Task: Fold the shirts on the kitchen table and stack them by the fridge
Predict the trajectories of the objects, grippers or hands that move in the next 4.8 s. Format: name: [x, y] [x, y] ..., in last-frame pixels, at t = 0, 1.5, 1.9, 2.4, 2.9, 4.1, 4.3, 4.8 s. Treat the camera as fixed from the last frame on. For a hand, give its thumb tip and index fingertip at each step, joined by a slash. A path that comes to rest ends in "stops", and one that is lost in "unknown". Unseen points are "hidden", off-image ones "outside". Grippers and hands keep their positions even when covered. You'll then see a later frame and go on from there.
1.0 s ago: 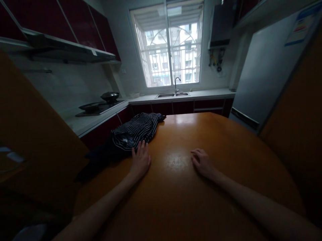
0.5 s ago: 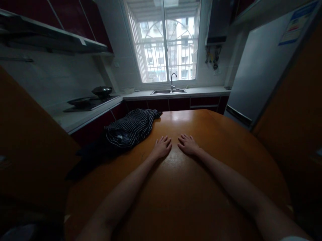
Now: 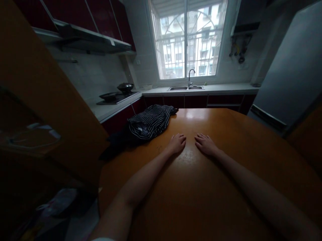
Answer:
black shirt with white stripes: [151, 121] [167, 127] [171, 126] [188, 146] [192, 159] [195, 148] [197, 149] [196, 154]
left hand: [185, 141]/[186, 139] [190, 137]/[190, 139] [176, 136]/[176, 137] [205, 165]/[206, 168] [190, 143]/[191, 138] [191, 146]/[192, 140] [192, 147]/[193, 139] [193, 163]/[195, 155]
right hand: [195, 143]/[194, 138] [196, 145]/[190, 138] [206, 137]/[202, 136] [221, 127]/[218, 131] [213, 135]/[211, 133] [219, 140]/[215, 138] [223, 148]/[222, 148] [216, 139]/[215, 140]

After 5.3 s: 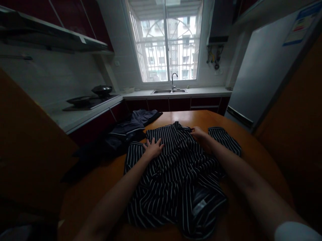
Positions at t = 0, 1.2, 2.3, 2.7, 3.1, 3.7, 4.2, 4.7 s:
black shirt with white stripes: [176, 164] [179, 163] [191, 164] [197, 190] [191, 179] [192, 180] [192, 174] [190, 167]
left hand: [163, 144]/[160, 139] [153, 168]/[159, 164] [178, 214]/[184, 216] outside [147, 163]/[151, 157] [143, 170]/[139, 170] [165, 135]/[162, 132] [164, 125]/[160, 123]
right hand: [190, 135]/[191, 132] [230, 146]/[227, 144] [235, 188]/[231, 191] outside [227, 155]/[223, 149] [232, 152]/[230, 148] [213, 136]/[215, 135] [203, 127]/[206, 125]

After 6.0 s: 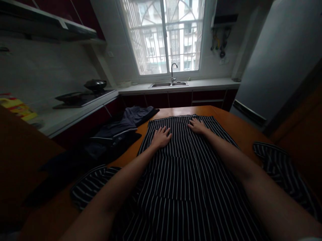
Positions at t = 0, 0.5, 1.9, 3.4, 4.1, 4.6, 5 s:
black shirt with white stripes: [190, 171] [192, 172] [190, 167] [194, 193] [195, 203] [191, 185] [194, 181]
left hand: [172, 134]/[169, 128] [172, 134]/[169, 128] [153, 118]/[152, 117] outside outside [166, 195]/[168, 175] [165, 191]/[167, 173]
right hand: [189, 125]/[190, 120] [189, 133]/[188, 127] [196, 140]/[196, 136] [180, 212]/[175, 215] outside [186, 210]/[183, 180] [247, 183]/[247, 167]

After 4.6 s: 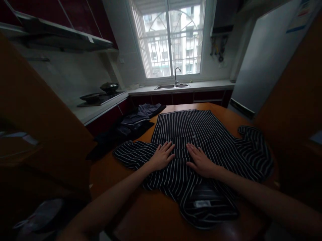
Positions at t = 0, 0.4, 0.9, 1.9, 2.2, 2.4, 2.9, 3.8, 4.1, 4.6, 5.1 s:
black shirt with white stripes: [191, 149] [193, 149] [193, 149] [198, 148] stops
left hand: [175, 154]/[175, 145] [173, 153]/[174, 145] [174, 153]/[174, 145] [123, 154]/[119, 153] [121, 152]/[120, 150] [132, 132]/[131, 127] [150, 134]/[153, 134] [156, 145]/[159, 143] [148, 140]/[152, 139] [154, 142]/[157, 140] [154, 142]/[158, 143]
right hand: [188, 161]/[186, 146] [230, 149]/[231, 141] [223, 152]/[221, 144] [175, 150]/[173, 144] [175, 150]/[173, 144] [174, 144]/[171, 141] [176, 142]/[178, 134] [186, 137]/[185, 131] [187, 137]/[185, 131] [189, 132]/[186, 128] [192, 133]/[189, 131]

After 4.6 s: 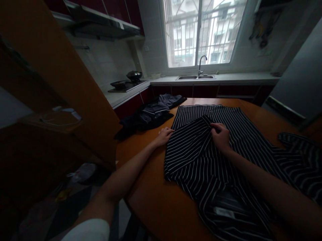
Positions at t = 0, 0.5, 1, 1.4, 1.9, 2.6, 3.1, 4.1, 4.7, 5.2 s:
left hand: [173, 133]/[175, 132] [173, 133]/[176, 135] [176, 138]/[176, 136] [184, 141]/[187, 133] [190, 151]/[192, 139] [195, 158]/[202, 149] [193, 174]/[199, 172] [196, 198]/[196, 204] [196, 205]/[199, 209] [207, 144]/[212, 141]
right hand: [213, 129]/[210, 125] [217, 131]/[212, 128] [221, 130]/[215, 127] [211, 134]/[206, 129] [211, 131]/[211, 129] [213, 134]/[212, 130] [208, 160]/[205, 162] [269, 214]/[258, 209] [273, 216]/[266, 220] [256, 179]/[244, 172]

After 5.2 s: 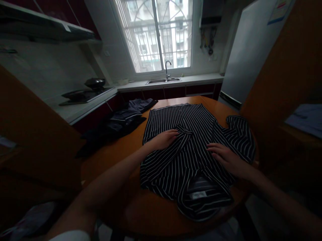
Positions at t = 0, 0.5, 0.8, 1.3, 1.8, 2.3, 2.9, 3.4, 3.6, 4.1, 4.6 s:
left hand: [177, 137]/[181, 134] [189, 140]/[190, 132] [189, 139]/[190, 131] [189, 139]/[190, 132] [183, 128]/[182, 120] [186, 133]/[188, 131] [184, 127]/[185, 124] [181, 130]/[184, 126] stops
right hand: [212, 154]/[206, 151] [234, 130]/[234, 127] [245, 129]/[248, 128] [245, 125]/[245, 123] [198, 127]/[194, 127] [215, 116]/[213, 119] [215, 118]/[218, 124] [214, 125]/[214, 126] [217, 124]/[216, 125] [216, 146]/[209, 135] [214, 138]/[209, 129]

